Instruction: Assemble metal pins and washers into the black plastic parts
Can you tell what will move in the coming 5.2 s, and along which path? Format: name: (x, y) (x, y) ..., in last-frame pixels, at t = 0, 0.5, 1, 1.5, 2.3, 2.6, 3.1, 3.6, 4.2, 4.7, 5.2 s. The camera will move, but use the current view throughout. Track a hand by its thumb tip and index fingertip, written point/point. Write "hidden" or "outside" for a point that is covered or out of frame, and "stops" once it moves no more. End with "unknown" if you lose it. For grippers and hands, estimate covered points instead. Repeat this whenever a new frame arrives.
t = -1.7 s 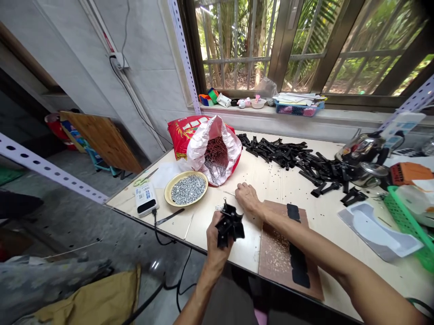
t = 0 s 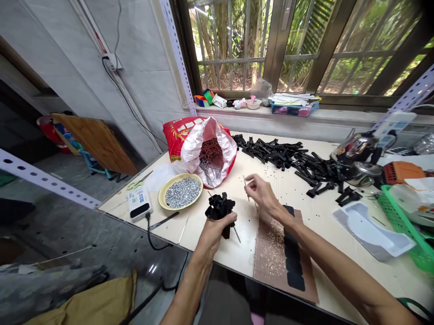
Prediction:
bunch of black plastic parts: (220, 210) (230, 211) (225, 209) (225, 209) (230, 204) (242, 201) (191, 209) (183, 211) (207, 204) (206, 200) (210, 197)
thin metal pin: hidden hidden (252, 193) (239, 179) (242, 202) hidden hidden hidden hidden hidden hidden
thin metal pin: hidden hidden hidden hidden hidden hidden hidden (211, 186) (220, 184) hidden hidden
left hand: (238, 215)/(233, 209) (248, 219)/(243, 208) (241, 216)/(235, 206) (239, 217)/(234, 211) (245, 204)/(242, 202) (251, 203)/(248, 202) (211, 209)/(202, 200) (201, 211)/(195, 204) (221, 211)/(214, 201) (227, 206)/(220, 199) (231, 198)/(224, 194)
right hand: (247, 189)/(245, 183) (248, 184)/(251, 171) (252, 191)/(255, 194) (246, 180)/(244, 182) (248, 195)/(245, 203) (252, 199)/(245, 201) (235, 200)/(232, 192) (211, 187)/(213, 189) (228, 174)/(225, 178) (257, 178)/(242, 168) (256, 194)/(245, 187)

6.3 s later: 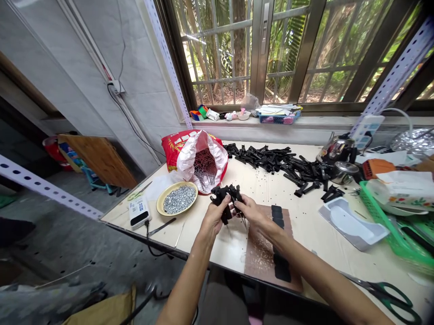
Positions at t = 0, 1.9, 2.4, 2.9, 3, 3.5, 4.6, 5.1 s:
bunch of black plastic parts: (226, 197) (211, 200) (228, 198) (218, 201) (218, 200) (212, 209) (227, 205) (244, 200)
left hand: (233, 195)/(231, 195) (226, 201)/(222, 200) (237, 202)/(234, 196) (230, 201)/(224, 199) (232, 201)/(227, 198) (228, 205)/(220, 203) (237, 201)/(237, 205) (253, 206)/(249, 201)
right hand: (232, 203)/(231, 200) (235, 204)/(234, 195) (242, 195)/(236, 190) (259, 201)/(256, 185) (262, 202)/(257, 187) (261, 205)/(253, 195) (243, 209)/(244, 215) (252, 215)/(246, 213)

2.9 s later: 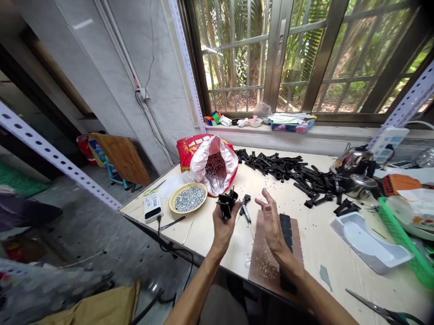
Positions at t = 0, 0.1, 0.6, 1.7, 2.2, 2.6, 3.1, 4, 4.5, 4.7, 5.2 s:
bunch of black plastic parts: (227, 203) (228, 203) (222, 211) (235, 209) (251, 205) (237, 225) (231, 210) (249, 209) stops
black plastic part with pin: hidden hidden hidden hidden hidden (296, 222) (290, 226) (285, 241) (275, 243) (266, 237) (269, 235)
small silver washer: hidden hidden hidden hidden hidden hidden hidden hidden hidden (220, 224) (238, 227)
left hand: (239, 204)/(234, 202) (242, 205)/(237, 202) (238, 208)/(230, 206) (246, 206)/(245, 210) (262, 212)/(257, 207) (245, 211)/(245, 229) (240, 204)/(243, 215) (217, 226)/(219, 227) (215, 224)/(217, 225) (221, 221)/(221, 225) (238, 226)/(238, 223)
right hand: (268, 207)/(266, 191) (270, 208)/(266, 193) (270, 211)/(262, 201) (251, 214)/(252, 220) (260, 220)/(254, 218) (286, 215)/(280, 210) (278, 222)/(269, 214) (279, 244)/(271, 236) (266, 243)/(260, 238) (257, 236)/(251, 231) (251, 232)/(246, 228)

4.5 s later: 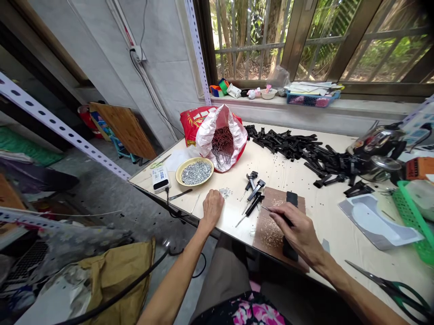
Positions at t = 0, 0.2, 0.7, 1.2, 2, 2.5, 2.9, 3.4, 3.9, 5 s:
black plastic part with pin: (283, 217) (274, 210) (278, 209) (282, 215) (277, 217) (272, 216) (331, 210) (330, 208) (331, 223) hidden
small silver washer: hidden (226, 196) (245, 199) (248, 199) (250, 202) (253, 203) hidden hidden hidden hidden
left hand: (220, 196)/(222, 197) (227, 194)/(227, 197) (247, 199)/(245, 196) (250, 199)/(248, 198) (252, 202)/(250, 202) (256, 205)/(254, 204) (283, 223)/(281, 207) (278, 225)/(283, 212) (277, 224)/(282, 214) (248, 217)/(246, 216)
right hand: (275, 216)/(269, 211) (265, 209)/(259, 204) (259, 205)/(254, 202) (260, 206)/(258, 206) (258, 209)/(257, 209) (263, 213)/(257, 211) (306, 198)/(302, 198) (305, 207)/(301, 212) (308, 222)/(301, 223) outside/(389, 299)

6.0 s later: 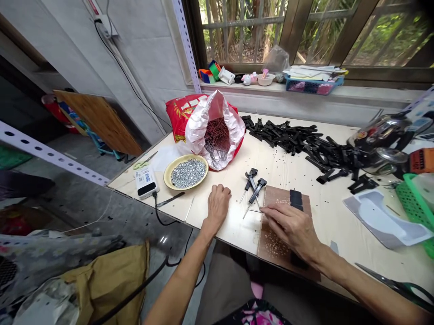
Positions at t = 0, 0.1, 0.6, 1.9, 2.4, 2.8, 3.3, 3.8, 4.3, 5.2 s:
black plastic part with pin: (279, 217) (277, 213) (265, 203) (282, 213) (282, 214) (280, 215) (294, 221) (322, 199) (315, 226) hidden
small silver washer: hidden hidden (238, 192) (255, 200) (260, 204) (265, 205) (277, 210) hidden hidden hidden
left hand: (229, 194)/(230, 195) (229, 195)/(229, 194) (237, 191)/(236, 195) (256, 199)/(255, 198) (259, 203)/(257, 202) (265, 208)/(264, 205) (279, 211)/(276, 209) (285, 223)/(281, 206) (281, 221)/(277, 205) (251, 213)/(249, 208)
right hand: (271, 217)/(262, 210) (268, 214)/(259, 207) (260, 200)/(253, 196) (268, 206)/(267, 206) (267, 207)/(266, 207) (277, 214)/(270, 211) (287, 215)/(281, 213) (308, 204)/(305, 205) (312, 222)/(305, 226) outside/(404, 311)

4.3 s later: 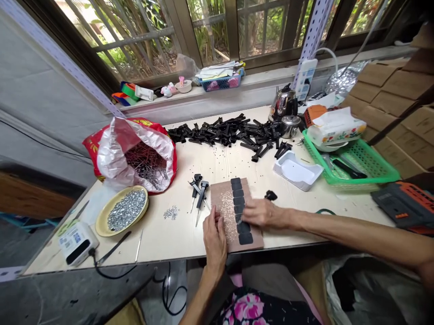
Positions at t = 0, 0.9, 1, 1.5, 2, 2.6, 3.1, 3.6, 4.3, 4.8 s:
black plastic part with pin: (202, 193) (202, 193) (202, 193) (201, 196) (206, 204) (225, 206) (228, 211) (260, 188) (263, 203) (262, 205)
small silver washer: hidden hidden hidden hidden (174, 210) (183, 215) (189, 215) hidden hidden hidden
left hand: (220, 219)/(215, 206) (190, 227)/(191, 221) (180, 227)/(181, 222) (176, 216)/(180, 215) (170, 212)/(177, 210) (180, 216)/(184, 214) (186, 217)/(190, 214) (201, 215)/(204, 208) (219, 218)/(219, 208) (218, 217)/(220, 208)
right hand: (244, 206)/(244, 211) (310, 248)/(301, 246) (303, 245)/(294, 241) (190, 216)/(194, 221) (186, 210)/(176, 208) (196, 215)/(196, 215) (199, 217)/(202, 215) (239, 190)/(235, 189) (243, 204)/(243, 210) (244, 216)/(246, 221)

